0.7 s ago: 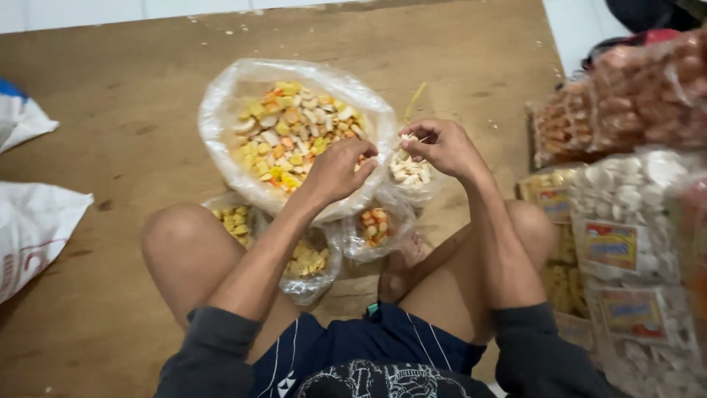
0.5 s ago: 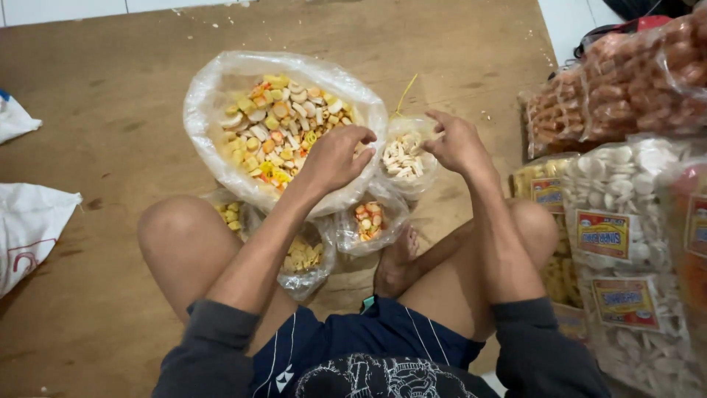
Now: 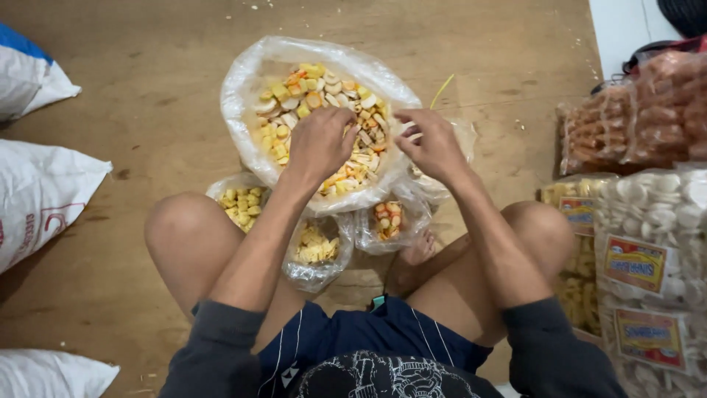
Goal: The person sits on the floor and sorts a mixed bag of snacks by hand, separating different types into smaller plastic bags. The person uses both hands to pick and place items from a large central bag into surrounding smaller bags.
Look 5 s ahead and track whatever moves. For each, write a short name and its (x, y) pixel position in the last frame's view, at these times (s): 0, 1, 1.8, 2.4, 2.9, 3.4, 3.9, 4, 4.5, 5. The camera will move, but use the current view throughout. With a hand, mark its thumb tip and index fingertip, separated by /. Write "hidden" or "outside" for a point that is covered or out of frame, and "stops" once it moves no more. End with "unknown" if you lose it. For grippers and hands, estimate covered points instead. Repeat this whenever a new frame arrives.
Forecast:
white stick-shaped cracker: hidden hidden hidden hidden hidden (351, 136) (423, 132) (438, 137) hidden hidden
left hand: (356, 131)/(353, 123) (313, 147)/(318, 144) (321, 163)/(326, 155) (320, 161)/(324, 151) (320, 161)/(326, 149) (346, 152)/(344, 147) (390, 161)/(397, 134) (396, 162)/(405, 136) (391, 160)/(403, 133) (396, 165)/(382, 144)
right hand: (399, 140)/(397, 110) (364, 156)/(368, 160) (364, 164)/(369, 167) (362, 171)/(369, 169) (359, 165)/(357, 158) (355, 140)/(353, 128) (427, 138)/(428, 124) (444, 144)/(446, 127) (462, 142)/(462, 122) (386, 142)/(371, 116)

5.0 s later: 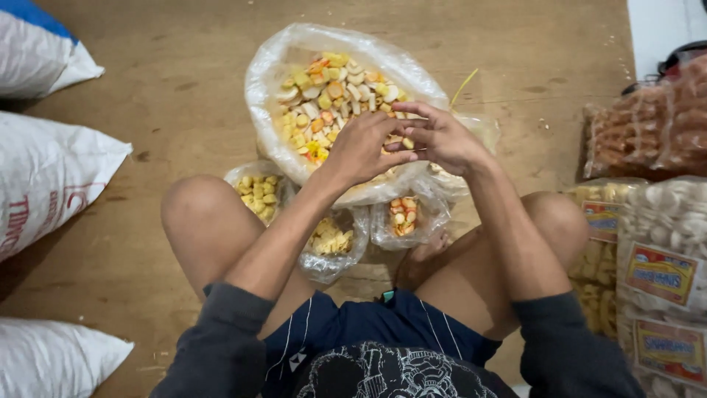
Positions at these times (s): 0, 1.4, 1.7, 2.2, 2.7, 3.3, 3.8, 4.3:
small pale yellow cracker: hidden hidden hidden hidden hidden (351, 225) (339, 234) (339, 234)
left hand: (418, 158)/(404, 136) (334, 175)/(334, 168) (336, 166)/(336, 159) (333, 166)/(333, 160) (340, 161)/(338, 146) (342, 216)/(340, 200) (330, 186)/(329, 180) (332, 184)/(330, 178)
right hand: (408, 134)/(395, 106) (380, 154)/(372, 148) (381, 144)/(376, 130) (382, 148)/(385, 151) (345, 142)/(350, 147) (377, 157)/(379, 150) (375, 156)/(383, 156) (380, 155)/(385, 159)

